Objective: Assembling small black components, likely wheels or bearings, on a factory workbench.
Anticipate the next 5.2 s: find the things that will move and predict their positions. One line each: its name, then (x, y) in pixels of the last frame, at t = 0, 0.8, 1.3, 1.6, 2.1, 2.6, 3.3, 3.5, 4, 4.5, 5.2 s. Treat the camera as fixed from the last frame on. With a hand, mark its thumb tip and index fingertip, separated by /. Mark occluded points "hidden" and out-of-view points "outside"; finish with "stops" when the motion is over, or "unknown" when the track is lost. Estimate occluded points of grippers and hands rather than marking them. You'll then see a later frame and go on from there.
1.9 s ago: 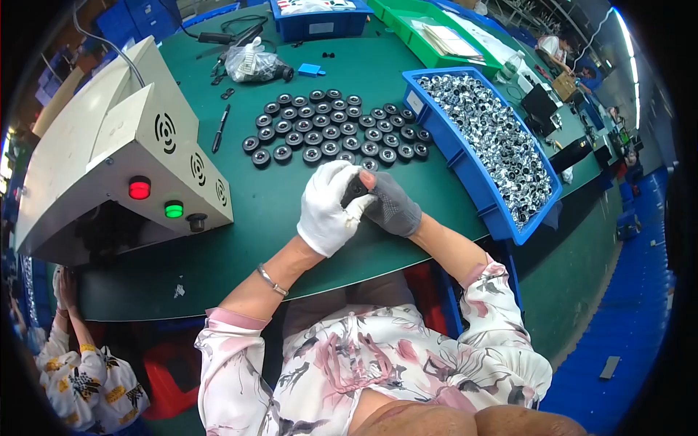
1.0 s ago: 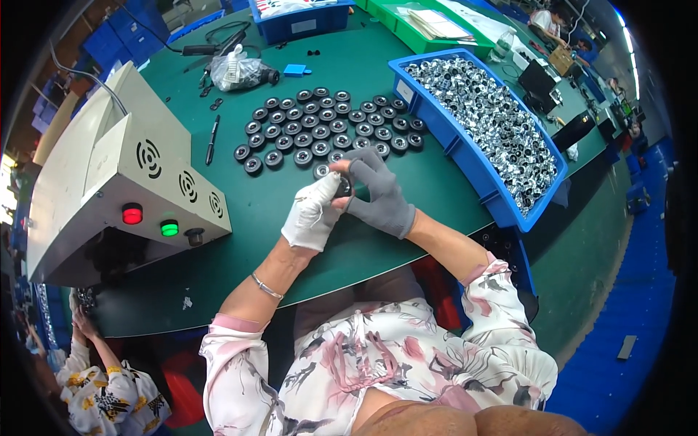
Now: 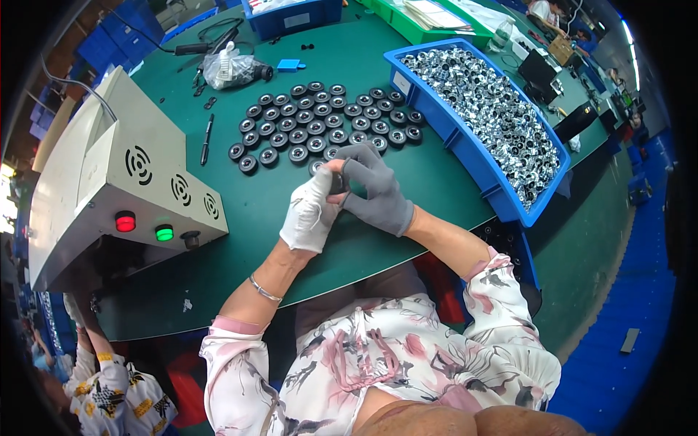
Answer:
black wheel with metal hub: (337, 183) (347, 177) (339, 176) (342, 178) (364, 184) hidden hidden hidden hidden hidden hidden
black wheel with metal hub: (337, 90) (337, 90) (337, 90) (337, 90) (337, 90) (337, 90) (337, 90) (337, 90) (337, 90) (350, 84) (356, 183)
left hand: (322, 166)/(345, 168) (337, 174)/(343, 169) (348, 184)/(342, 170) (347, 186)/(336, 167) (357, 196)/(343, 151) (363, 213)/(382, 171) (356, 206)/(355, 183) (356, 207)/(356, 182) (357, 185)/(350, 203) (354, 179)/(349, 155) (368, 198)/(356, 169)
right hand: (338, 194)/(332, 167) (352, 162)/(345, 166) (349, 168)/(341, 170) (342, 173)/(343, 171) (370, 175)/(371, 177) (474, 254)/(476, 243) (365, 212)/(362, 208) (357, 210)/(355, 208) (353, 80)/(340, 73) (350, 95)/(339, 79) (371, 171)/(341, 176)

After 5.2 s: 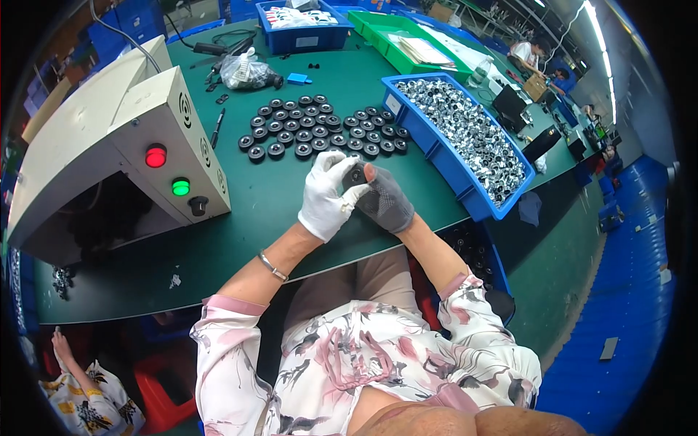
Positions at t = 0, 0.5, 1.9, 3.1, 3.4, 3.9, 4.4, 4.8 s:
black wheel with metal hub: (356, 175) (342, 172) (430, 233) hidden hidden hidden hidden hidden
black wheel with metal hub: (320, 99) (320, 99) (320, 99) (335, 101) (343, 158) (339, 168) (336, 169) (327, 165)
left hand: (364, 190)/(358, 162) (354, 181)/(340, 157) (336, 170)/(339, 164) (343, 177)/(339, 161) (350, 172)/(333, 137) (349, 177)/(340, 152) (349, 180)/(339, 151) (324, 159)/(330, 154)
right hand: (372, 163)/(342, 169) (361, 163)/(340, 169) (443, 231)/(441, 227) (334, 92)/(327, 98) (355, 144)/(329, 155) (346, 178)/(329, 164) (351, 148)/(328, 167) (347, 153)/(335, 166)

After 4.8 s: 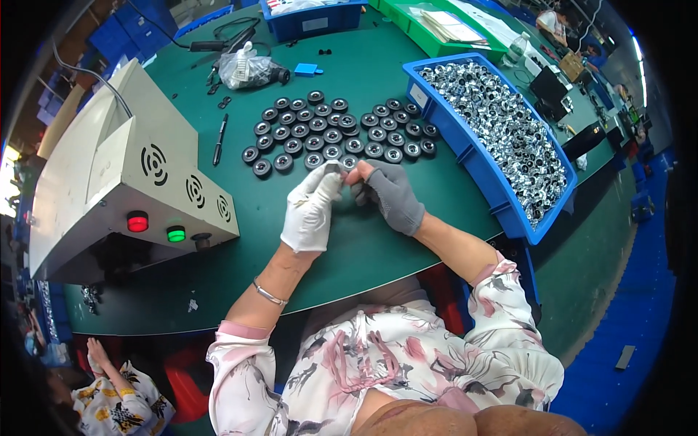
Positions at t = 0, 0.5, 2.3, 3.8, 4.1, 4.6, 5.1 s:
left hand: (333, 176)/(341, 166) (320, 175)/(343, 175) (343, 181)/(342, 174) (345, 186)/(340, 159) (345, 187)/(339, 161) (332, 176)/(336, 155) (348, 183)/(343, 165)
right hand: (361, 164)/(349, 177) (358, 183)/(348, 166) (356, 181)/(347, 175) (355, 172)/(346, 168) (355, 171)/(350, 174) (362, 174)/(346, 169) (356, 181)/(354, 167)

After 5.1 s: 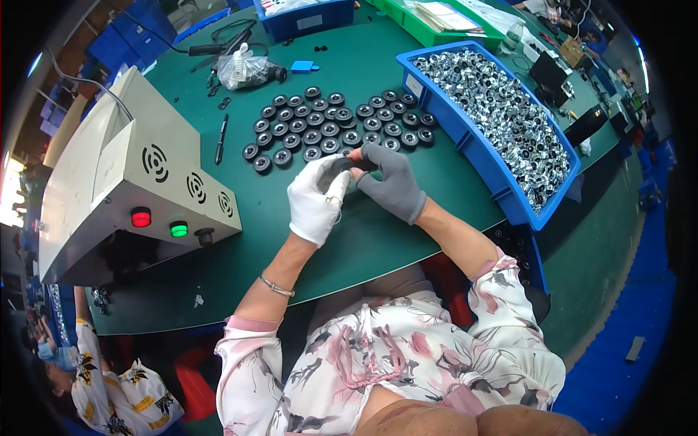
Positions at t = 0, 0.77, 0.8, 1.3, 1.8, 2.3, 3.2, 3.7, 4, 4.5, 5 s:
left hand: (348, 175)/(342, 157) (342, 171)/(339, 163) (341, 171)/(338, 163) (339, 167)/(338, 156) (340, 167)/(341, 155) (339, 173)/(337, 165) (339, 168)/(338, 153) (340, 169)/(338, 156) (337, 169)/(340, 156) (333, 166)/(341, 157) (350, 173)/(349, 161)

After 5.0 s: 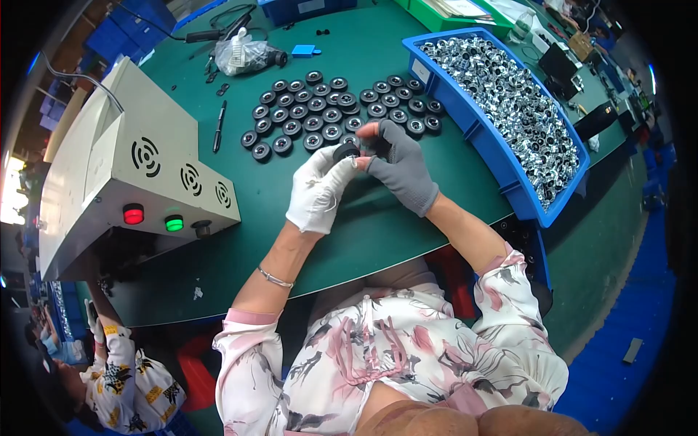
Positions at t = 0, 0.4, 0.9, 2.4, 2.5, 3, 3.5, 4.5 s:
black wheel with metal hub: (346, 154) (351, 155) (350, 157) (361, 234) (366, 237) (371, 256) (369, 287) (374, 296)
black wheel with metal hub: (376, 145) (379, 148) hidden (391, 227) (393, 237) hidden hidden hidden
left hand: (352, 161)/(352, 148) (359, 169)/(353, 149) (355, 168)/(349, 148) (365, 244)/(366, 230) (366, 245)/(364, 231) (378, 266)/(371, 249) (379, 296)/(371, 282) (377, 300)/(370, 288)
right hand: (358, 161)/(355, 147) (362, 163)/(355, 149) (361, 166)/(357, 149) (375, 250)/(371, 225) (376, 252)/(373, 230) (384, 269)/(384, 251) (383, 290)/(387, 281) (383, 308)/(388, 295)

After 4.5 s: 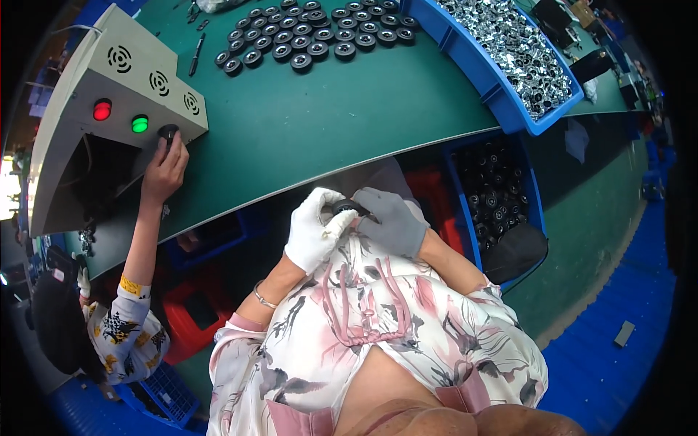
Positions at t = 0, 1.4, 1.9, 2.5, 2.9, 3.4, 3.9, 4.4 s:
right hand: (356, 222)/(361, 207) (356, 214)/(357, 203) (357, 218)/(366, 213) (359, 227)/(369, 222) (360, 211)/(362, 206) (358, 207)/(355, 198) (357, 202)/(356, 201) (349, 205)/(354, 195)

